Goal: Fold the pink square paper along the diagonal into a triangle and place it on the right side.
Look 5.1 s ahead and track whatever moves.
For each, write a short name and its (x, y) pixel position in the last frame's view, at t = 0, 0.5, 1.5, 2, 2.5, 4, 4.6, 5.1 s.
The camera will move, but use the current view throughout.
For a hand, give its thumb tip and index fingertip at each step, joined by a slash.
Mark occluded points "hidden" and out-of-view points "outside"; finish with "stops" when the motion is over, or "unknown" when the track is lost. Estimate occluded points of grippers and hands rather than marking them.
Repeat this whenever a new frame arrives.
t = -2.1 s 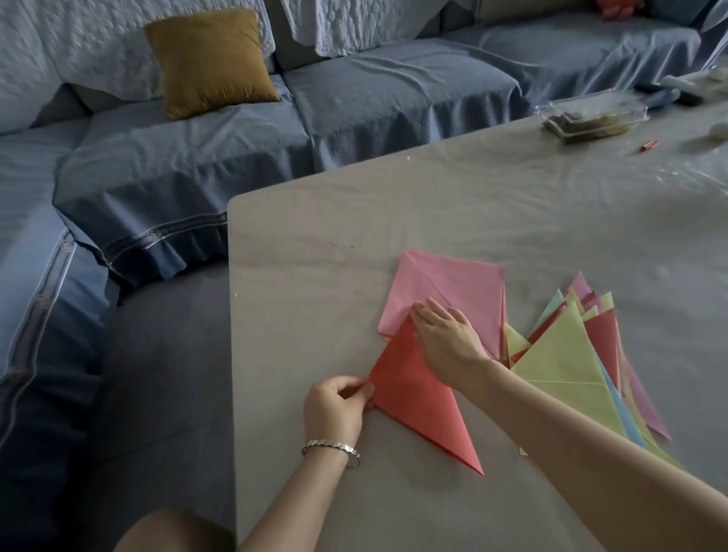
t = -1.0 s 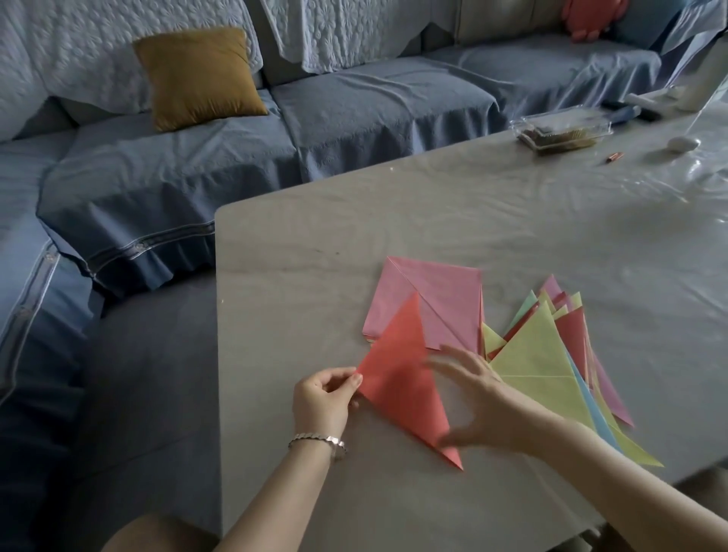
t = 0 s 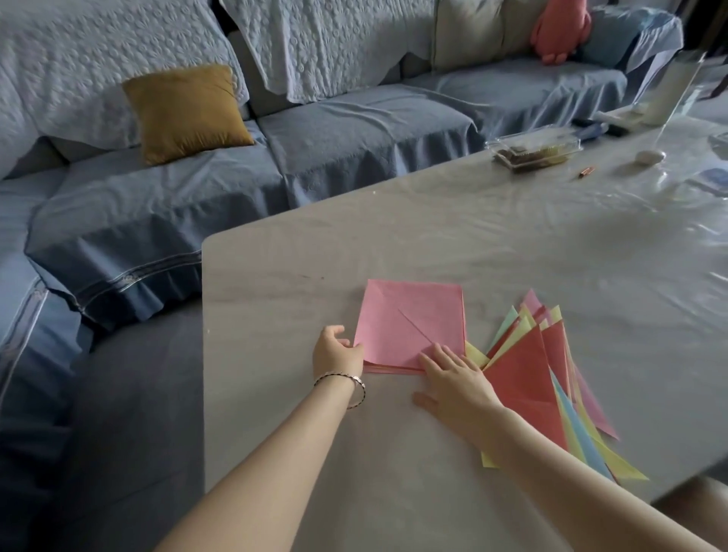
pink paper sheet: (411, 323) (382, 348) (358, 420) (352, 402) (354, 418) (382, 441) (388, 473) (365, 411)
yellow paper sheet: hidden (435, 335) (337, 357) stops
left hand: (361, 343)/(342, 327) (337, 367)/(334, 372) (325, 388)/(314, 379) (326, 391)/(336, 391) (337, 394)/(347, 395) (370, 382)/(373, 349) (381, 404)/(392, 399) (327, 419)/(333, 421)
right hand: (409, 388)/(413, 344) (415, 441)/(407, 395) (401, 466)/(397, 470) (403, 389)/(392, 385) (384, 389)/(379, 395) (393, 380)/(389, 369) (383, 412)/(371, 411) (382, 480)/(369, 468)

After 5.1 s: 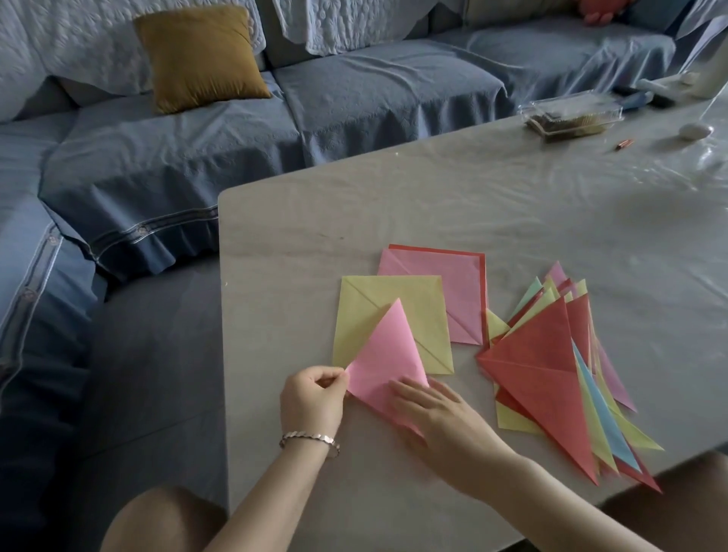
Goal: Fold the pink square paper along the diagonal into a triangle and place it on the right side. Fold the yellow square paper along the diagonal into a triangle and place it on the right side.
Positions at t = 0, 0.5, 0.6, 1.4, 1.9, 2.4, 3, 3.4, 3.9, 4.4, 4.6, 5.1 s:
pink paper sheet: (387, 366) (384, 376) (384, 373) (386, 375) (389, 388) (545, 366) (556, 359) stops
yellow paper sheet: (384, 307) (384, 307) (384, 307) (384, 307) (384, 307) (384, 307) (396, 323) (394, 351) (377, 385) (379, 355) (385, 362) (400, 373)
left hand: (346, 373)/(352, 375) (346, 376)/(349, 380) (347, 376)/(347, 377) (344, 378)/(348, 381) (339, 374)/(346, 376) (355, 348)/(343, 329) (359, 336)/(344, 333) (345, 368)/(339, 359) (339, 347)/(331, 338) (341, 342)/(350, 347) (349, 346)/(358, 351) (386, 336)/(388, 304)
right hand: (400, 432)/(386, 421) (397, 341)/(390, 321) (394, 325)/(387, 306) (427, 423)/(408, 334) (433, 465)/(417, 356) (566, 355)/(542, 323) (421, 391)/(416, 362) (442, 418)/(419, 374) (421, 431)/(414, 432) (408, 340)/(410, 341) (410, 341)/(414, 334) (411, 337)/(421, 337)

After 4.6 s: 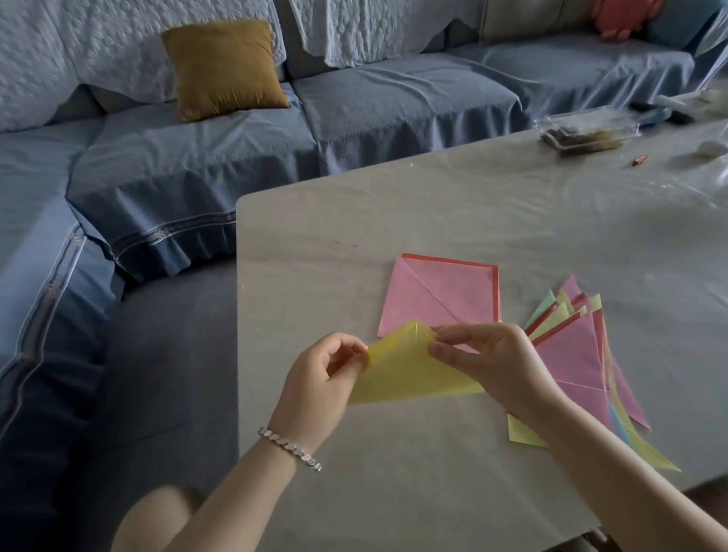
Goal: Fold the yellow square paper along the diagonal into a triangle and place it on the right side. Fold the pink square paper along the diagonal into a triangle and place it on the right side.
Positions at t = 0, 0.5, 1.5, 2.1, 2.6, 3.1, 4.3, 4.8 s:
yellow paper sheet: (407, 366) (424, 375) (427, 406) (397, 369) (403, 385) (403, 389) (500, 352) (571, 355)
left hand: (363, 352)/(373, 357) (401, 343)/(404, 312) (409, 360)/(418, 339) (363, 384)/(363, 383) (361, 388)/(363, 387) (359, 389)/(359, 388) (404, 354)/(412, 359) (388, 327)/(370, 307)
right hand: (424, 349)/(428, 342) (426, 345)/(436, 345) (421, 364)/(418, 358) (388, 416)/(373, 391) (408, 366)/(408, 338) (403, 343)/(399, 303) (500, 363)/(499, 331) (452, 350)/(461, 311)

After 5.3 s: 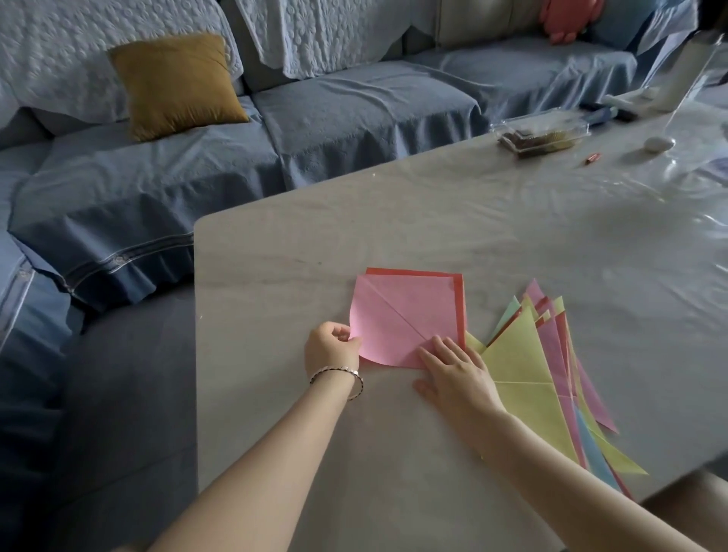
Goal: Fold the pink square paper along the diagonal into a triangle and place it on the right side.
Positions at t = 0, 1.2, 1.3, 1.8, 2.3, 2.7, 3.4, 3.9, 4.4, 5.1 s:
pink paper sheet: (404, 320) (359, 390) (353, 383) (370, 408) (383, 434) (386, 445) (391, 440) (386, 469) (358, 402) (369, 416)
left hand: (354, 339)/(352, 332) (319, 357)/(319, 359) (318, 355)/(318, 358) (337, 378)/(350, 381) (363, 376)/(368, 347) (368, 382)/(370, 353) (367, 376)/(370, 351) (376, 412)/(391, 407) (328, 413)/(328, 414) (326, 413)/(325, 421)
right hand: (418, 404)/(423, 367) (393, 433)/(388, 436) (392, 415)/(385, 419) (403, 368)/(401, 368) (398, 369)/(395, 373) (394, 373)/(394, 375) (396, 375)/(394, 368) (382, 405)/(370, 405) (378, 473)/(373, 472) (372, 345)/(363, 321)

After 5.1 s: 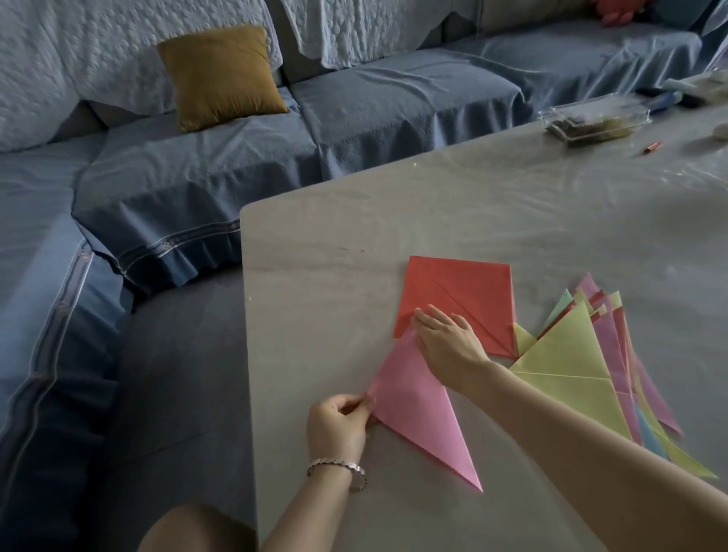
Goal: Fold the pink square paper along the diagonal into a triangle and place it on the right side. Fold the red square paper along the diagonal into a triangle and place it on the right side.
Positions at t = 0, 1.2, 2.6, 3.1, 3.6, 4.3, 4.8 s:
pink paper sheet: (416, 401) (450, 389) (607, 383) stops
red paper sheet: (460, 296) (460, 296) (463, 307) (414, 348) (412, 412) (437, 401) (468, 417)
pink paper sheet: hidden hidden hidden (500, 322) (444, 338) stops
left hand: (374, 396)/(374, 402) (385, 379)/(385, 382) (400, 328)/(390, 325) (343, 375)/(348, 378) (362, 387)/(349, 371) (392, 357)/(404, 354) (436, 375)/(429, 348)
right hand: (417, 333)/(407, 309) (455, 419)/(453, 350) (464, 370)/(460, 340) (433, 437)/(428, 378) (462, 453)/(445, 440) (460, 382)/(450, 374) (460, 372)/(471, 384)

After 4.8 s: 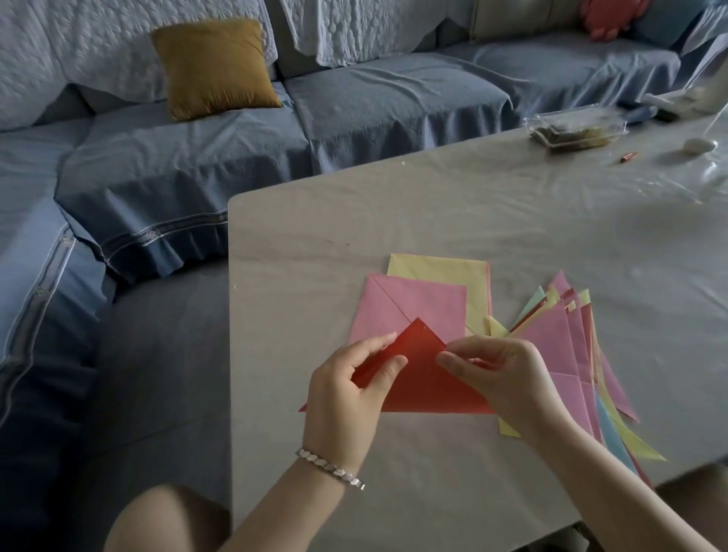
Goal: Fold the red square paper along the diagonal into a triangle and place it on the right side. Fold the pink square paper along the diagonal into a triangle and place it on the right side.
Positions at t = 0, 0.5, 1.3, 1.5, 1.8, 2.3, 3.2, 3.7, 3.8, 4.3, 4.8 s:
red paper sheet: (423, 376) (433, 384) (431, 387) (434, 395) (438, 439) (397, 371) (402, 389) (401, 383) (402, 384) (444, 360) (553, 351)
left hand: (408, 356)/(403, 331) (406, 352)/(410, 334) (403, 350)/(408, 334) (409, 352)/(413, 337) (411, 388)/(417, 384) (359, 381)/(365, 377) (358, 383)/(363, 380) (356, 383)/(362, 381) (356, 383)/(361, 380) (391, 368)/(393, 364) (374, 343)/(340, 319)
right hand: (432, 356)/(440, 365) (436, 351)/(446, 353) (438, 354)/(441, 344) (438, 360)/(438, 350) (417, 387)/(412, 370) (415, 415)/(411, 426) (405, 334)/(399, 298) (440, 435)/(417, 349) (447, 460)/(419, 358) (447, 377)/(460, 325) (481, 375)/(480, 349)

